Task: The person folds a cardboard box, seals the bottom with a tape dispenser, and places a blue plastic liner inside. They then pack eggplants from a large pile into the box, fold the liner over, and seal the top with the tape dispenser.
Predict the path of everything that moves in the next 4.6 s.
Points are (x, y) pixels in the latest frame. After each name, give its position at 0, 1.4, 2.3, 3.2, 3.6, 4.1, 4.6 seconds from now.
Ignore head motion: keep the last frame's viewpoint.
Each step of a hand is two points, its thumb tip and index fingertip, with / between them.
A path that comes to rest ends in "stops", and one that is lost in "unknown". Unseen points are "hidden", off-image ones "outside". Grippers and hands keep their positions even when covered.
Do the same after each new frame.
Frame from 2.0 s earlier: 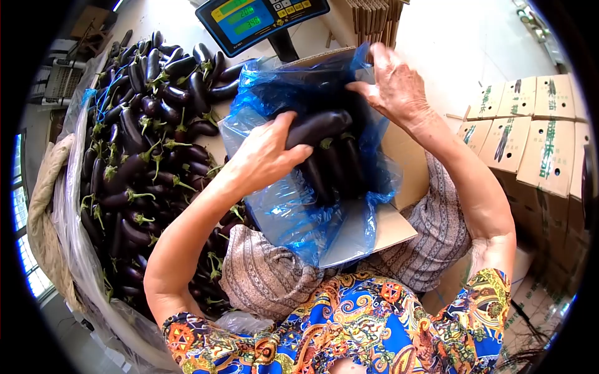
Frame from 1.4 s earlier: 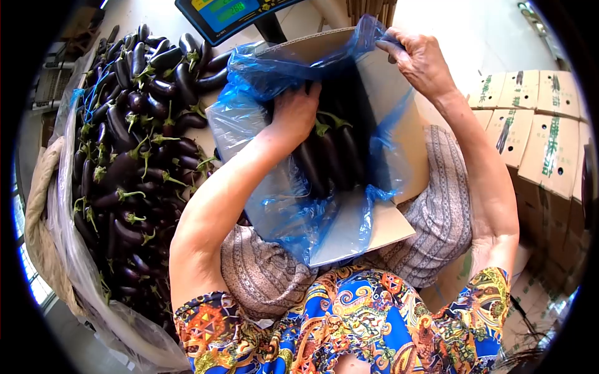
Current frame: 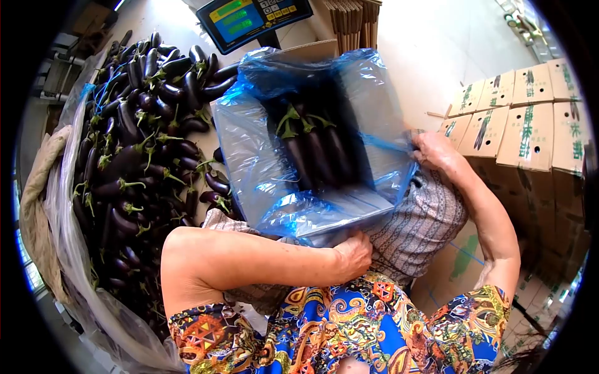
dark purple eggplant with green stem: hidden hidden (241, 244) (165, 211) (327, 133) (341, 106) hidden
left hand: (348, 265)/(359, 249) (232, 194)/(235, 179) (207, 240)/(207, 235) (149, 217)/(173, 201) (236, 163)/(248, 131) (215, 219)/(216, 213) (224, 162)/(221, 145)
right hand: (412, 155)/(418, 148) (288, 109)/(283, 104) (301, 61)/(299, 58) (276, 114)/(277, 108) (293, 119)/(308, 108) (316, 118)/(324, 77) (322, 117)/(320, 80)

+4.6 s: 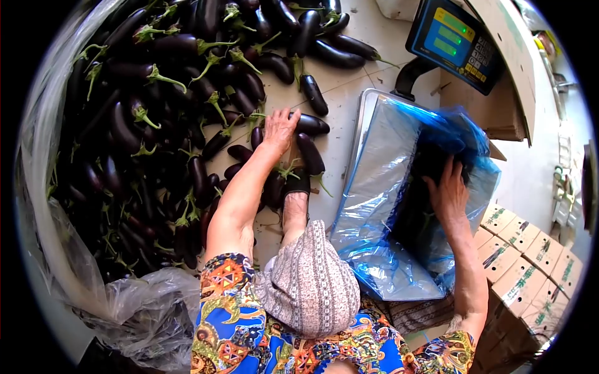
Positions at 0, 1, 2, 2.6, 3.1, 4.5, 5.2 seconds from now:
dark purple eggplant with green stem: (308, 124) (438, 184) hidden hidden hidden (435, 179) (432, 180)
dark purple eggplant with green stem: (198, 178) (198, 178) (198, 178) (198, 178) (206, 171) (421, 163) (416, 175)
left hand: (287, 129)/(298, 111) (442, 201)/(424, 181) (319, 177)/(327, 162) (216, 217)/(207, 210) (210, 187)/(204, 179) (415, 193)/(427, 190) (350, 152)/(356, 144)
right hand: (429, 179)/(453, 152) (467, 193)/(470, 178) (432, 188)/(433, 159) (431, 186)/(433, 160) (431, 190)/(433, 162) (445, 201)/(454, 178) (494, 199)/(498, 188)

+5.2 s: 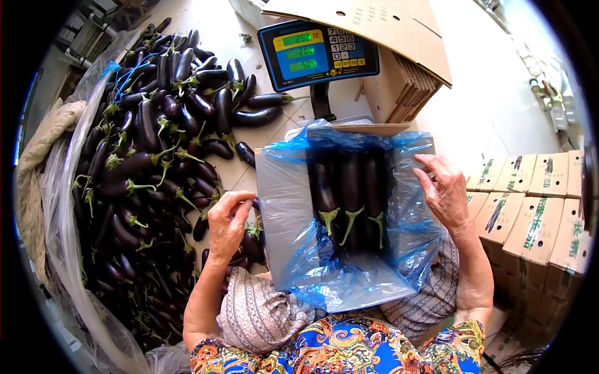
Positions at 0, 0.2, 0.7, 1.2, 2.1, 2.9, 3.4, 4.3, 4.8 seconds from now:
dark purple eggplant with green stem: hidden hidden (201, 310) (202, 313) (358, 254) (362, 242) (362, 238) (370, 231) (336, 174)
left hand: (249, 203)/(251, 196) (228, 214)/(230, 208) (217, 324)/(214, 321) (206, 308)/(193, 305) (269, 259)/(271, 221) (244, 291)/(245, 287) (256, 286)/(257, 283) (239, 277)/(239, 271) (249, 309)/(249, 305)
right hand: (418, 170)/(419, 157) (418, 174)/(418, 160) (373, 197)/(369, 184) (360, 237)/(354, 224) (349, 246)/(367, 190) (358, 227)/(382, 206) (377, 221)/(389, 195) (384, 190)/(388, 192) (417, 121)/(396, 112)

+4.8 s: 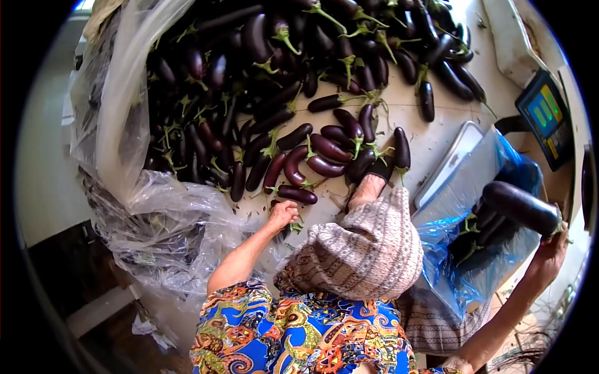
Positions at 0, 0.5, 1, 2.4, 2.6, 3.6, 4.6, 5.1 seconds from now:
cardboard box: (479, 229) (479, 229) (479, 229) (479, 229) (479, 229) (479, 229) (477, 230) (469, 237)
blue plastic liner: (477, 229) (477, 229) (477, 229) (477, 229) (477, 229) (477, 229) (483, 237) (487, 253)
dark purple eggplant with green stem: (519, 207) (433, 172) (403, 160) (349, 113) stops
dark purple eggplant with green stem: hidden (243, 133) (244, 135) (496, 219) (474, 239) (452, 242) (437, 247) (437, 247)
left hand: (295, 209)/(296, 205) (261, 168)/(256, 161) (262, 151)/(250, 140) (512, 249)/(525, 199) (494, 267)/(514, 209) (477, 260)/(504, 238) (467, 207)/(458, 203) (485, 168)/(481, 159)
right hand: (564, 235)/(562, 218) (499, 155)/(487, 149) (445, 120)/(436, 124) (493, 261)/(499, 249) (471, 279)/(476, 274) (479, 287)/(485, 285) (504, 278)/(509, 268) (522, 284)/(526, 284)

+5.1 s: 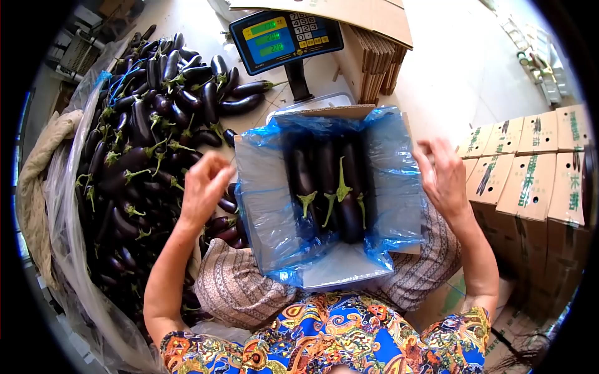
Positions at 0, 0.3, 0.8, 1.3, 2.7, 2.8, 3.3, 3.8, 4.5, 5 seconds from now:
blue plastic liner: (329, 194) (329, 195) (324, 212) (323, 216) (363, 215) (362, 210) (345, 210) (338, 193) (339, 194) (332, 190)
left hand: (231, 171)/(229, 168) (278, 126)/(274, 106) (265, 182)/(267, 176) (236, 142)/(237, 140) (369, 262)/(373, 254) (368, 243)/(364, 238) (338, 171)/(341, 162) (327, 206)/(326, 183) (307, 200)/(307, 196) (315, 197)/(310, 193)
right hand: (414, 155)/(421, 147) (376, 117)/(376, 113) (372, 222)/(369, 217) (398, 250)/(405, 241) (357, 273)/(359, 227) (362, 260)/(348, 247) (388, 240)/(376, 233) (379, 185)/(375, 174) (388, 168)/(385, 137) (351, 198)/(354, 182)

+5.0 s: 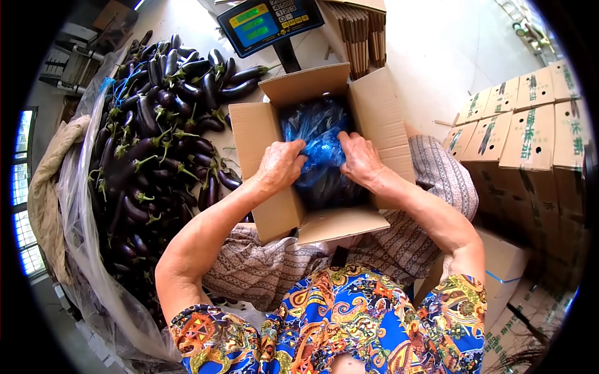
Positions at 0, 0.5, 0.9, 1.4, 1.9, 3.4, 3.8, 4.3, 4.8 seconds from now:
cardboard box: (323, 154) (323, 154) (323, 154) (323, 154) (323, 154) (324, 160) (323, 160) (319, 156) (305, 159)
blue plastic liner: (323, 151) (314, 147) (316, 138) (327, 143) (320, 146) (324, 156) (319, 161) stops
left hand: (305, 156)/(299, 153) (331, 189)/(334, 183) (362, 185)/(364, 177) (343, 150)/(354, 138) (333, 170)/(337, 168) (290, 142)/(309, 117) (319, 170)/(308, 121) (313, 192)/(311, 123) (311, 186)/(313, 121)
right hand: (342, 158)/(345, 142) (333, 129)/(328, 125) (321, 160)/(319, 159) (322, 180)/(324, 173) (345, 131)/(336, 125) (329, 158)/(319, 138) (344, 224)/(349, 202) (361, 157)/(381, 115) (333, 214)/(328, 181)

